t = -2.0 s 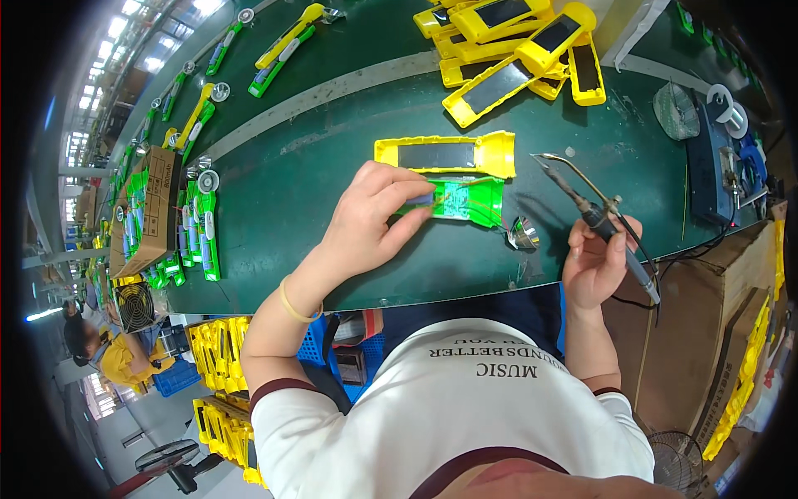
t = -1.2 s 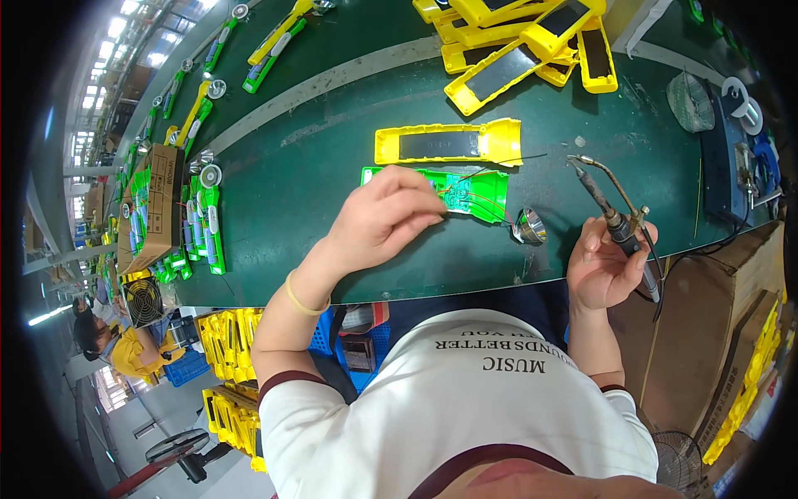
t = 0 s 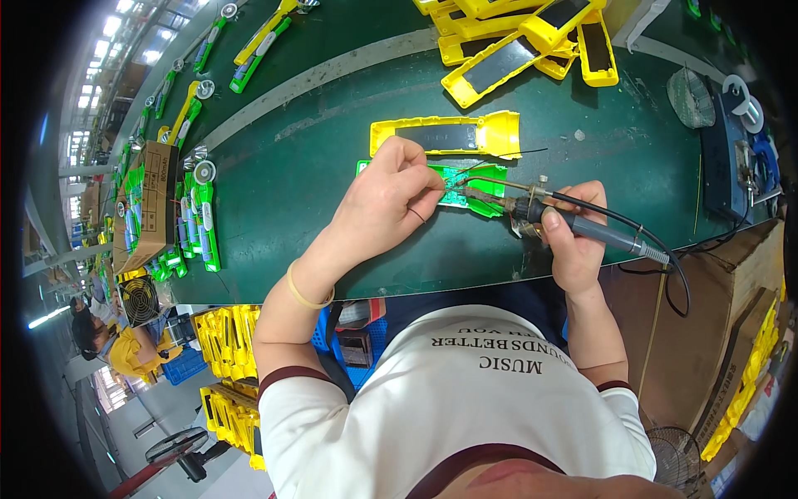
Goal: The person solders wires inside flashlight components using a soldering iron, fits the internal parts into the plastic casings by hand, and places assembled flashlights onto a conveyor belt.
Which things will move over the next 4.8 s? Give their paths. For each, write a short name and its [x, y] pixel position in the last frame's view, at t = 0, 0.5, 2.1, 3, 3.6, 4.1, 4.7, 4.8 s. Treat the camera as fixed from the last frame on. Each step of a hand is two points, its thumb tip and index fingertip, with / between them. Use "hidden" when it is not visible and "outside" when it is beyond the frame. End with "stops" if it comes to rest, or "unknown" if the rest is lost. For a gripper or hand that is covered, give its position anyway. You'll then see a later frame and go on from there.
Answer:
soldering iron with solder feed tube: [555, 218] [561, 221] [563, 226] [559, 223] [574, 223] [565, 228] [562, 230] [585, 225]
right hand: [546, 215]/[565, 205] [563, 218]/[575, 209] [566, 225]/[581, 214] [550, 224]/[575, 209] [568, 225]/[587, 210] [560, 227]/[577, 215] [569, 230]/[581, 216] [597, 230]/[604, 215]

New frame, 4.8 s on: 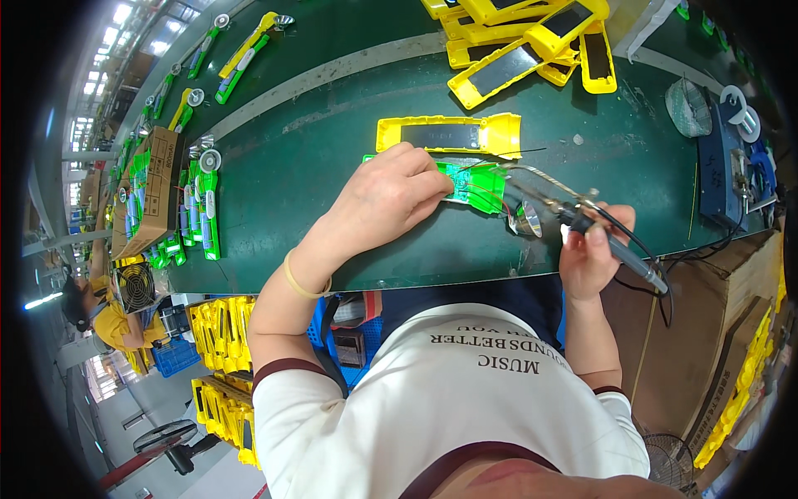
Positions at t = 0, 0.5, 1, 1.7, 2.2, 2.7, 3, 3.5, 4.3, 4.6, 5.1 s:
soldering iron with solder feed tube: [583, 225] [613, 219] [617, 230] [577, 234] [569, 238] [564, 238] [584, 255] [571, 200] [578, 200] [574, 201] [586, 236]
green flashlight casing with battery, circuit board and reflector: [446, 181] [446, 181] [446, 181] [420, 193] [418, 202] stops
yellow flashlight casing with solar panel: [449, 136] [452, 137] [460, 127] [463, 174] [465, 176] [465, 176] [465, 176] [462, 179] [466, 175] [464, 172] [463, 180]
left hand: [434, 197]/[443, 188] [493, 169]/[501, 134] [458, 150]/[460, 143] [462, 190]/[465, 183] [463, 195]/[466, 189] [466, 194]/[468, 189] [466, 191]/[468, 187] [467, 191]/[461, 191] [433, 198]/[428, 173] [437, 212]/[443, 186] [458, 203]/[465, 193]
right hand: [595, 229]/[603, 216] [626, 228]/[632, 218] [625, 231]/[625, 222] [576, 233]/[592, 221] [558, 238]/[580, 233] [549, 238]/[573, 231] [579, 249]/[599, 240] [551, 192]/[561, 183] [564, 188]/[571, 180] [563, 195]/[573, 184] [582, 234]/[596, 222]

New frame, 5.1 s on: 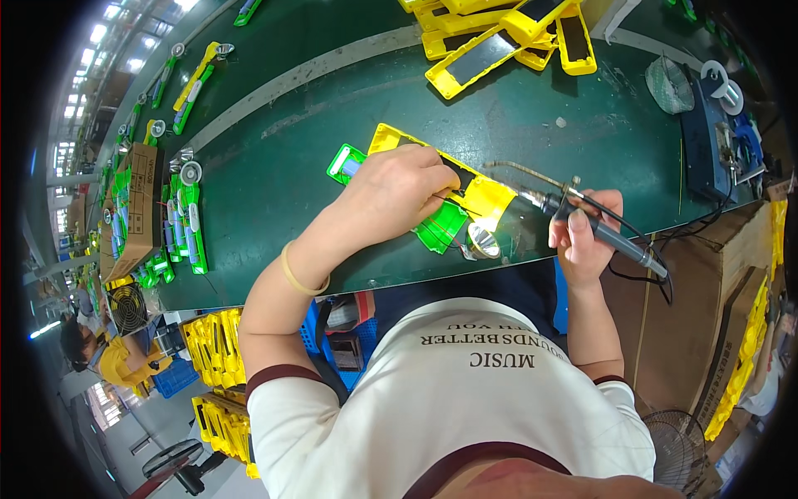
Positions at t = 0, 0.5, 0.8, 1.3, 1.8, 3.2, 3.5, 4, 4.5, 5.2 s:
soldering iron with solder feed tube: [574, 217] [552, 229] [570, 227] [555, 199] [553, 197] [490, 190] [479, 189] [475, 191] [562, 203] [572, 198]
left hand: [441, 195]/[447, 185] [433, 197]/[445, 186] [434, 195]/[446, 184] [441, 193]/[446, 185] [442, 193]/[446, 185] [378, 155]/[385, 151] stops
right hand: [569, 215]/[583, 203] [535, 228]/[557, 218] [568, 232]/[584, 214] [548, 191]/[555, 175] [549, 189]/[553, 173] [466, 189]/[481, 183] [457, 191]/[483, 178] [448, 190]/[475, 176] [555, 198]/[569, 187] [572, 192]/[575, 179]

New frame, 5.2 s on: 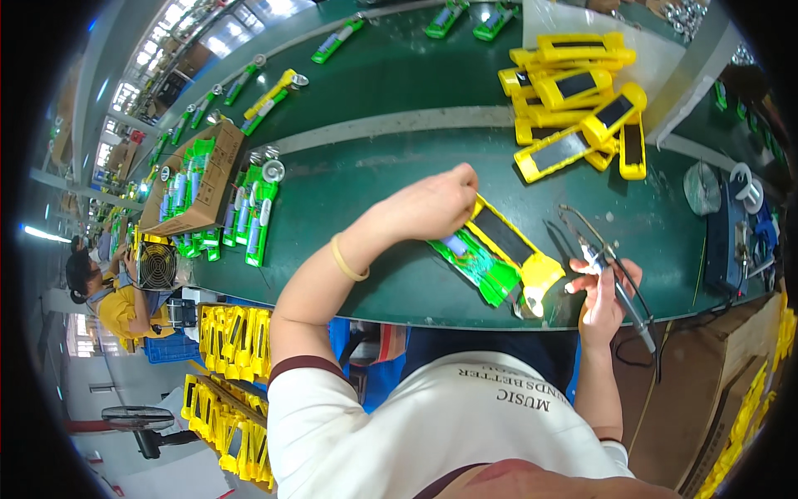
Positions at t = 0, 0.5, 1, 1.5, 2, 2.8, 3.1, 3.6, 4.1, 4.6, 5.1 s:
soldering iron with solder feed tube: [608, 277] [620, 275] [622, 283] [633, 292] [641, 293] [664, 284] [660, 279] [659, 279] [658, 279] [654, 278] [642, 257]
green flashlight casing with battery, circuit board and reflector: [466, 256] [468, 259] [404, 97] [357, 94] stops
yellow flashlight casing with solar panel: [505, 240] [500, 238] [403, 85] [380, 70] stops
green flashlight casing with battery, circuit board and reflector: [446, 19] [446, 19] [446, 19] [446, 19] [438, 63] [495, 231] [485, 261] [481, 258] stops
yellow flashlight casing with solar panel: [557, 151] [557, 151] [557, 151] [557, 151] [557, 151] [498, 189] [486, 213] stops
left hand: [466, 214]/[465, 212] [461, 211]/[477, 197] [383, 114]/[374, 87] [432, 36]/[412, 19] [418, 104]/[406, 71] [456, 245]/[469, 213] [437, 269]/[463, 231] outside/[564, 487] [510, 461]/[527, 459] [521, 434]/[601, 433] [692, 301]/[758, 321]
right hand: [610, 272]/[613, 262] [626, 277]/[628, 265] [634, 293]/[634, 277] [641, 300]/[644, 292] [649, 304]/[650, 291] [673, 297]/[669, 282] [671, 292]/[666, 280] [666, 287]/[663, 279] [669, 285]/[663, 271] [665, 287]/[660, 272] [662, 298]/[658, 283]

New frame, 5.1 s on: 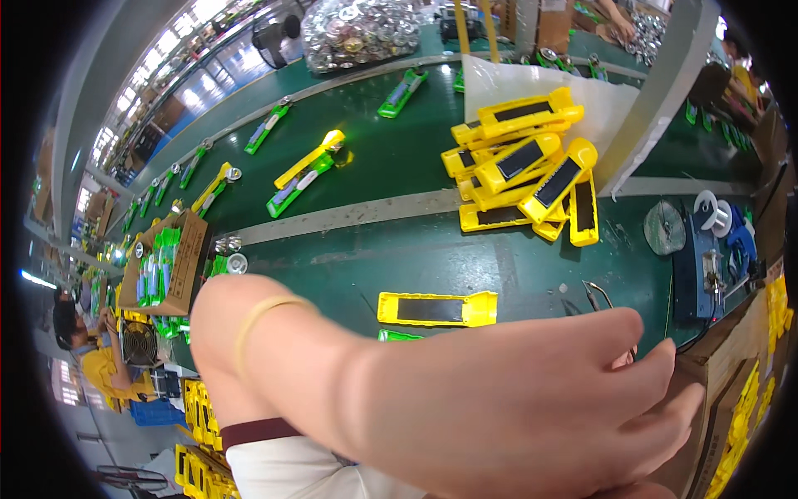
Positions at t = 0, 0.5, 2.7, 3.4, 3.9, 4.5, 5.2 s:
soldering iron with solder feed tube: [605, 318] [618, 349] [623, 332] [626, 332] [629, 336] [623, 315] [612, 339]
green flashlight casing with battery, circuit board and reflector: [418, 339] [418, 339] [418, 339] [418, 339] [418, 339] [418, 339] [441, 347]
left hand: [609, 434]/[677, 453] [441, 478]/[485, 479] outside [320, 484]/[324, 470] [355, 451]/[357, 447] [427, 493]/[419, 490] [418, 354]/[411, 290]
right hand: [628, 354]/[623, 340] [630, 357]/[627, 339] [634, 340]/[626, 330] [637, 345]/[628, 332] [640, 350]/[633, 333] [638, 339]/[628, 327] [627, 347]/[619, 335]

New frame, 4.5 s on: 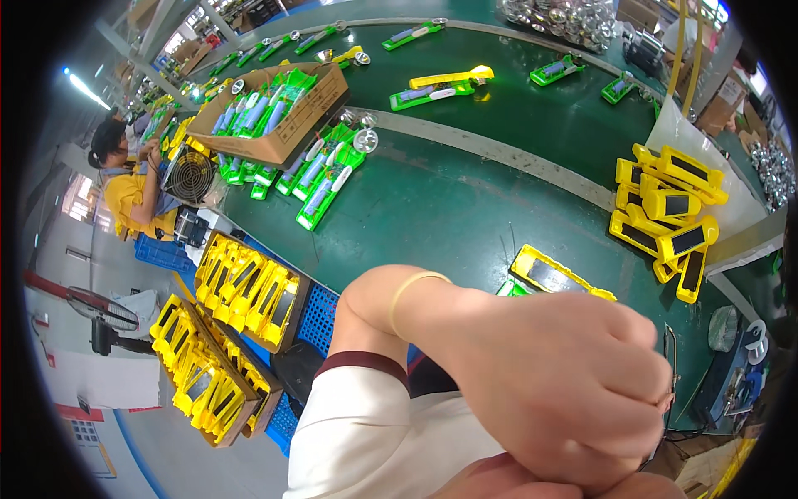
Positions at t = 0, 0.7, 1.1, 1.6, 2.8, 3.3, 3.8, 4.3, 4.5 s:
soldering iron with solder feed tube: [668, 374] [658, 388] [654, 386] [657, 392] [662, 389] [656, 390] [657, 388] [625, 375] [634, 372]
green flashlight casing with battery, circuit board and reflector: [517, 293] [546, 321] [566, 315] [578, 314] [570, 310] [580, 312] [581, 305] [573, 313] [572, 311]
yellow flashlight casing with solar panel: [561, 279] [566, 284] [588, 285] [594, 284] [584, 279] [594, 278] stops
left hand: [615, 447]/[610, 443] [520, 319]/[549, 257] [531, 315]/[563, 268] [535, 294]/[526, 185] [532, 306]/[562, 278] [550, 307]/[576, 285] [548, 295]/[571, 275] [552, 332]/[567, 329] [562, 327]/[569, 322]
right hand: [668, 400]/[667, 387] [664, 400]/[663, 387] [662, 399]/[661, 386] [663, 400]/[663, 389] [668, 401]/[669, 389] [665, 399]/[665, 386] [663, 400]/[665, 383] [635, 383]/[634, 368] [637, 376]/[642, 363]

